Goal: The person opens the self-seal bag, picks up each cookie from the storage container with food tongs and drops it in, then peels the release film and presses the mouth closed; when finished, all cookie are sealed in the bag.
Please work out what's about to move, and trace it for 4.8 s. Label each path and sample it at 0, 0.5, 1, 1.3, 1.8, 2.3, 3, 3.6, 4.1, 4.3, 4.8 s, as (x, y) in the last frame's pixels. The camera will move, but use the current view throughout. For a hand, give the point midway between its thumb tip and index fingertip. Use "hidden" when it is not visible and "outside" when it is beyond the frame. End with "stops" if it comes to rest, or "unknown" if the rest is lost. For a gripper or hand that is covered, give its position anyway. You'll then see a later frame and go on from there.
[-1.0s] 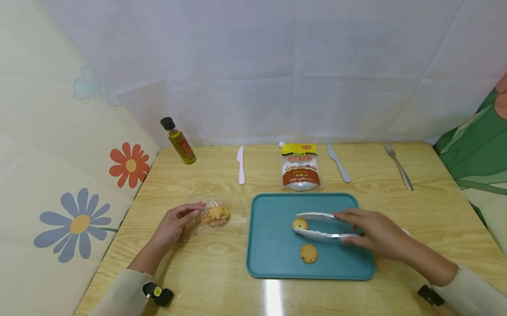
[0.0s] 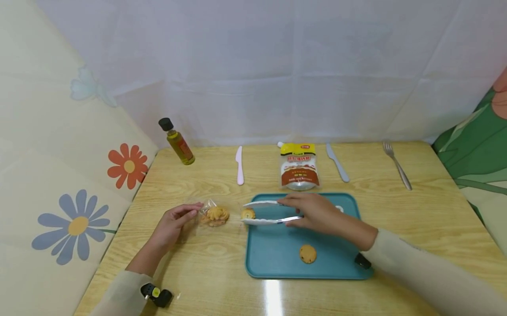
white-tipped food tongs: (290, 212) (265, 206) (267, 203) (271, 203) (263, 206) (254, 208) (251, 215) (260, 216) (268, 217) stops
round chocolate chip cookie: (248, 215) (226, 210) (228, 207) (233, 208) (225, 211) (218, 213) (207, 213) stops
right hand: (264, 213) (240, 206) (241, 203) (245, 204) (238, 206) (230, 210) (228, 215) (239, 215) (244, 217) stops

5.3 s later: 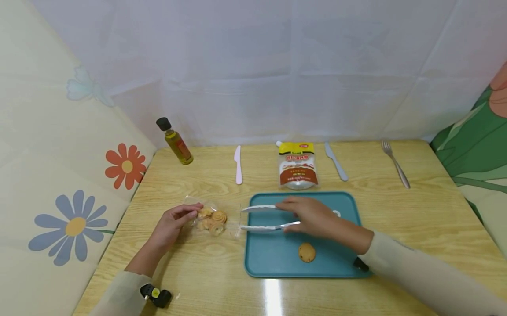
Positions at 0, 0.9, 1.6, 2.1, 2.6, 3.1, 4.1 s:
white-tipped food tongs: (288, 216) (332, 238) (354, 251) (356, 253) (356, 252) (346, 244) (279, 218)
round chocolate chip cookie: (307, 252) (307, 252) (307, 252) (307, 252) (307, 251) (299, 243) (239, 221)
right hand: (262, 217) (305, 238) (325, 250) (326, 253) (326, 251) (317, 243) (254, 218)

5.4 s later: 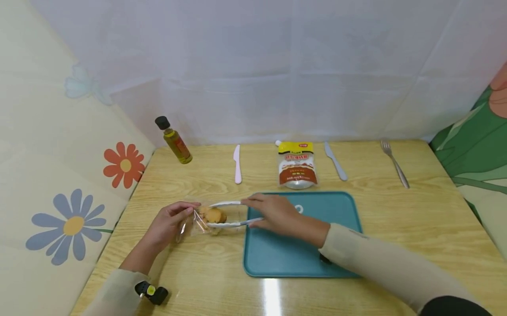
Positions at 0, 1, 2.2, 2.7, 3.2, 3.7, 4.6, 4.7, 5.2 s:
white-tipped food tongs: (253, 212) (266, 214) (349, 228) (384, 238) (412, 247) (425, 251) (434, 248) stops
round chocolate chip cookie: (214, 216) (217, 228) stops
left hand: (182, 206) (183, 207) (184, 209) (184, 208) (184, 208) (184, 208) (187, 209) (188, 210) (194, 208)
right hand: (228, 212) (242, 215) (319, 217) (355, 221) (389, 223) (405, 226) (412, 225) (412, 224) (375, 206)

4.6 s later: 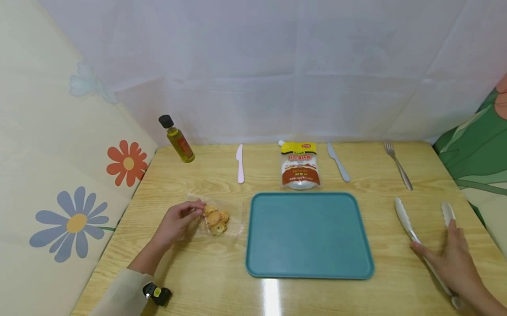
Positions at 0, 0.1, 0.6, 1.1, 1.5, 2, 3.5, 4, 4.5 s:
left hand: (190, 208) (191, 209) (197, 207) (224, 200) (227, 205) (225, 202) (223, 196) stops
right hand: (415, 227) (415, 226) (378, 208) (271, 204) (232, 201) (228, 201) (222, 197) (226, 196) (228, 196)

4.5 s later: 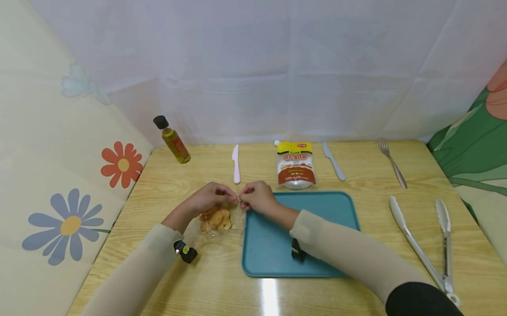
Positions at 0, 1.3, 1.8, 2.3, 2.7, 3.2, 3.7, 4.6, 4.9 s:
thin clear release film strip: (242, 213) (244, 214) (249, 214) (256, 226) (260, 238) (264, 243) (290, 249) (388, 247) (386, 237)
right hand: (224, 196) (230, 201) (240, 206) (250, 222) (259, 235) (267, 243) (288, 240) (369, 219) (364, 208)

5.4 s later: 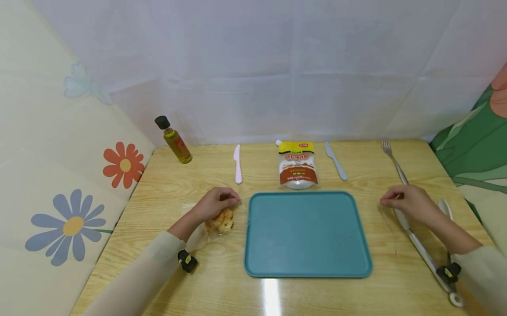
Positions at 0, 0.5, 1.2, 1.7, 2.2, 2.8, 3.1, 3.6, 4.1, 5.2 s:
clear self-seal cookie bag: (220, 222) (220, 221) (220, 220) (220, 221) (219, 220) (218, 219) (218, 217) (220, 208) (221, 203) (222, 211)
left hand: (223, 200) (223, 200) (222, 198) (221, 196) (221, 195) (218, 191) (211, 184) (186, 176) (170, 180) (173, 193)
right hand: (362, 202) (362, 194) (305, 206) (230, 232) (211, 236) (212, 234) (215, 225) (219, 211) (218, 196) (219, 196)

